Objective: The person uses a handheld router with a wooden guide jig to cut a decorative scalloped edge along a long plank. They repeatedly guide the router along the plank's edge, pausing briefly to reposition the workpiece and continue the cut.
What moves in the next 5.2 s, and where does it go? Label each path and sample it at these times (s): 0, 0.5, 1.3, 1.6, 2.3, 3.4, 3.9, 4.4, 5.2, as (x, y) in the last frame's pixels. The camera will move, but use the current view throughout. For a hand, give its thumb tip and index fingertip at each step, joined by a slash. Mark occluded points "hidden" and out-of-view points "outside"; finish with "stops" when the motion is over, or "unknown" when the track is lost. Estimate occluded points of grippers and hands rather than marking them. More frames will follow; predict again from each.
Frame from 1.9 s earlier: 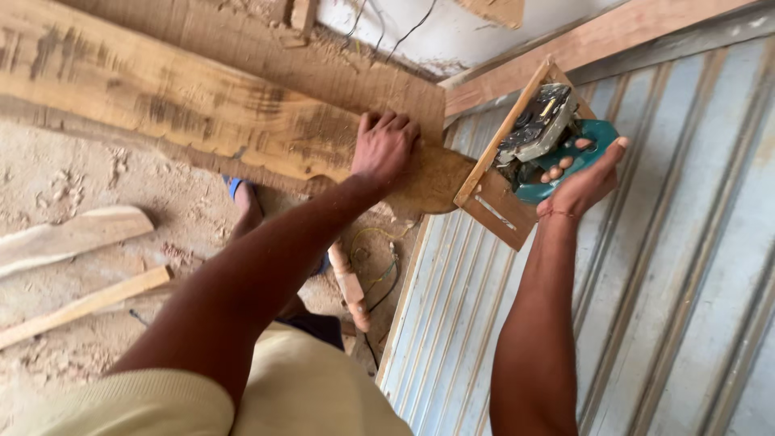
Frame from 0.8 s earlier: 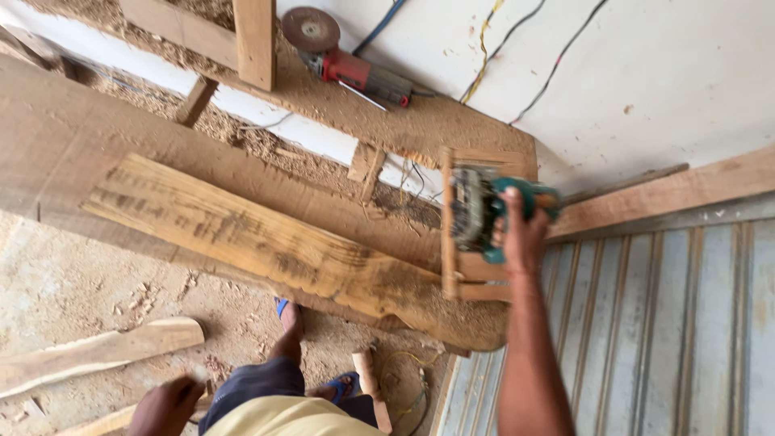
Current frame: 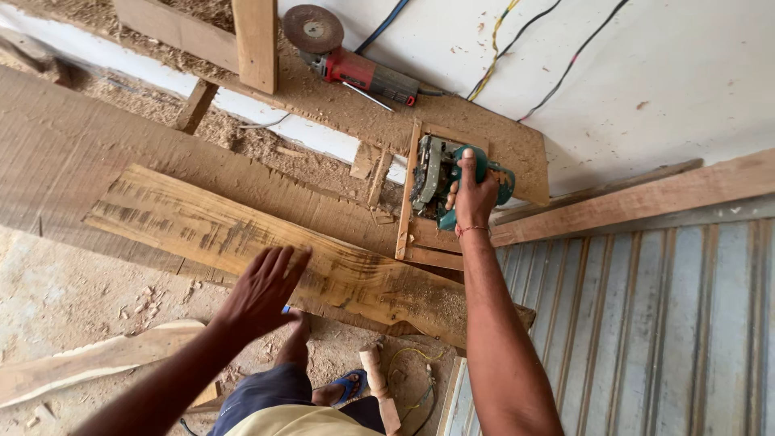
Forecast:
teal power saw with wooden guide jig: (451, 188) (444, 188) (425, 186) stops
long yellowish plank with dark marks: (303, 266) (283, 280) (299, 281) (313, 287) (318, 292) (291, 276) (287, 271) (293, 280) (243, 261)
left hand: (302, 325)/(302, 246) (282, 307)/(309, 242) (274, 315)/(309, 238) (277, 319)/(319, 231) (281, 322)/(325, 233) (278, 323)/(318, 239) (265, 321)/(304, 235) (261, 322)/(294, 243) (210, 299)/(247, 224)
right hand: (467, 150)/(456, 165) (457, 156)/(449, 170) (512, 337)/(494, 337) (513, 334)/(495, 335) (527, 315)/(507, 311) (490, 337)/(491, 333) outside outside outside

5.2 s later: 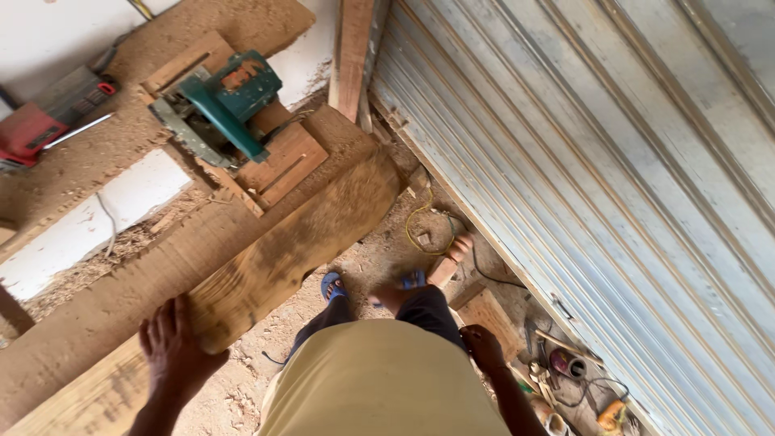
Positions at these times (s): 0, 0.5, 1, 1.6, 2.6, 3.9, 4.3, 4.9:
teal power saw with wooden guide jig: (224, 115) (224, 115) (224, 115) (224, 115) (224, 115) (220, 107) (303, 67) (545, 125)
long yellowish plank with dark marks: (218, 309) (184, 330) (185, 324) (202, 316) (185, 329) (240, 291) (240, 291) (219, 269)
left hand: (228, 352)/(175, 292) (199, 371)/(143, 304) (204, 363)/(133, 297) (168, 309)/(134, 293) (206, 357)/(146, 295) (302, 418)/(304, 418) (333, 272)/(277, 211) (330, 250)/(288, 173)
right hand: (455, 319)/(452, 322) (476, 322)/(470, 323) (491, 287)/(486, 287) (494, 312)/(491, 317) (494, 285)/(489, 284) (192, 105)/(208, 106) outside/(307, 24) (585, 78)/(554, 98)

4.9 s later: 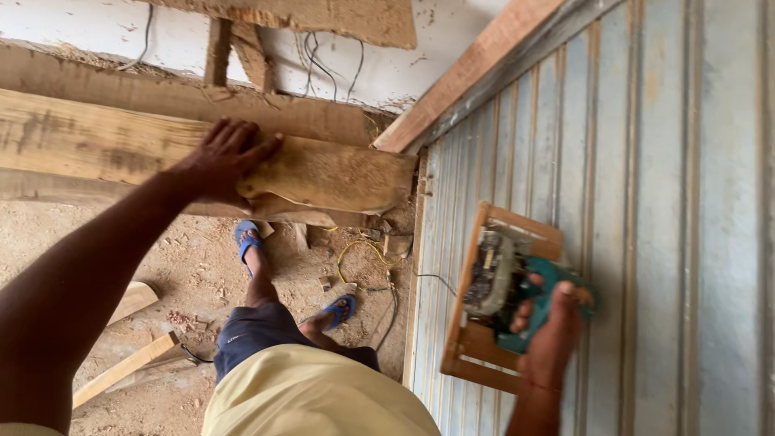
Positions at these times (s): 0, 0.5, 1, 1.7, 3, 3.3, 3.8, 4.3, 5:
teal power saw with wooden guide jig: (511, 291) (456, 243) (442, 219) (438, 211) (436, 207) (436, 205) (441, 200) (440, 201) (441, 193)
left hand: (255, 221)/(285, 132) (308, 112)/(297, 126) (306, 126)/(304, 133) (310, 120)/(308, 134) (311, 123)/(309, 135) (311, 123)/(311, 134) (311, 124)/(312, 139) (314, 126)/(312, 139) (315, 132)/(314, 140)
right hand: (569, 283)/(536, 277) (508, 244)/(479, 234) (503, 213)/(465, 218) (501, 205)/(469, 217) (498, 201)/(468, 214) (499, 199)/(469, 213) (502, 190)/(472, 204) (503, 189)/(473, 206) (504, 178)/(474, 195)

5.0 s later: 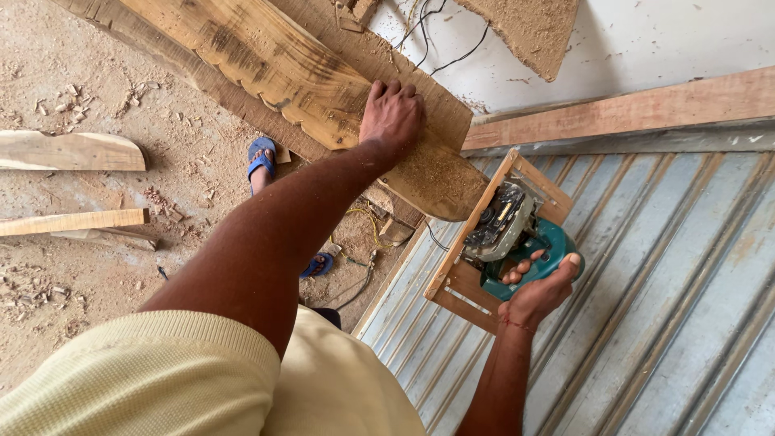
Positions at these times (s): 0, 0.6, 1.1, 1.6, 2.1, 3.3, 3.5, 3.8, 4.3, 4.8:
teal power saw with wooden guide jig: (509, 237) (512, 232) (518, 229) (544, 185) (527, 277) (492, 257) (494, 256) (494, 250) (505, 241) (525, 218)
long yellowish plank with dark marks: (260, 57) (266, 66) (268, 71) (267, 66) (294, 80) (258, 58) stops
right hand: (578, 260)/(536, 256) (585, 254)/(542, 252) (591, 247)/(548, 246) (625, 193)/(578, 196) (590, 297)/(549, 275) (552, 290)/(514, 280) (555, 287)/(516, 278) (558, 281)/(518, 274) (568, 268)/(527, 262) (587, 237)/(547, 233)

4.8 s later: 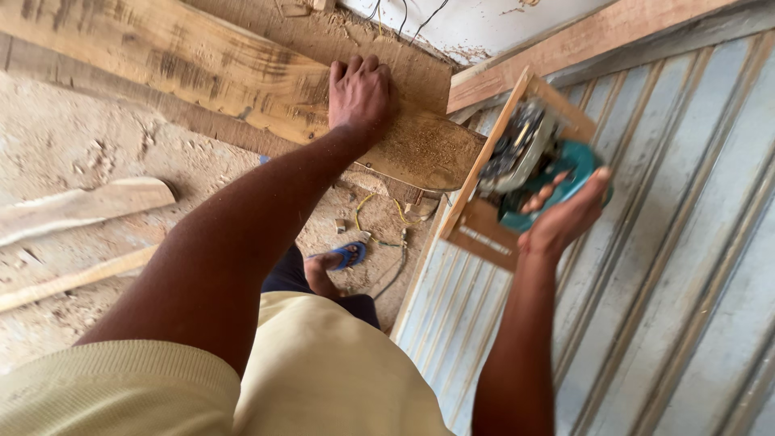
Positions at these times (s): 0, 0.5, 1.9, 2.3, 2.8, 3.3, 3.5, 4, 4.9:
teal power saw with wooden guide jig: (533, 167) (525, 241) (422, 305) (408, 288) (404, 277) (405, 272) (410, 269) (429, 271) (464, 264)
long yellowish plank with dark marks: (212, 73) (235, 75) (193, 88) (201, 86) (189, 83) (187, 90) (184, 90) (191, 97) (206, 102)
left hand: (391, 73)/(383, 87) (389, 70)/(378, 88) (379, 135)/(382, 106) (392, 141)/(404, 107) (390, 143)/(403, 109) (387, 157)/(395, 145) stops
right hand: (608, 174)/(562, 178) (589, 257)/(546, 235) (474, 363)/(451, 322) (447, 353)/(430, 311) (441, 344)/(415, 310) (441, 340)/(414, 306) (444, 339)/(416, 306) (462, 333)/(432, 304) (511, 311)/(474, 291)

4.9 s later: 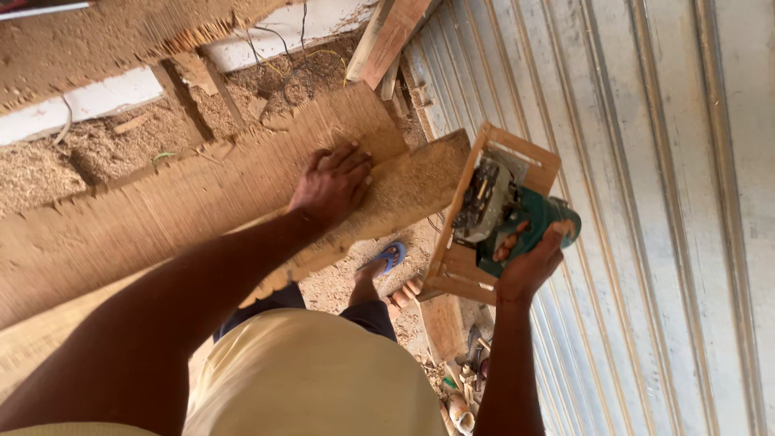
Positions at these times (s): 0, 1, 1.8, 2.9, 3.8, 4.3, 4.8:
teal power saw with wooden guide jig: (499, 216) (542, 245) (493, 237) (489, 225) (496, 216) (498, 211) (502, 205)
long yellowish plank with dark marks: (224, 260) (254, 254) (223, 265) stops
left hand: (371, 181)/(370, 161) (367, 157)/(360, 153) (383, 159)/(365, 163) stops
right hand: (563, 224)/(522, 229) (592, 240)/(556, 230) (560, 243)/(517, 245) (560, 234)/(519, 239) (565, 222)/(523, 230) (567, 215)/(526, 225) (570, 205)/(532, 218)

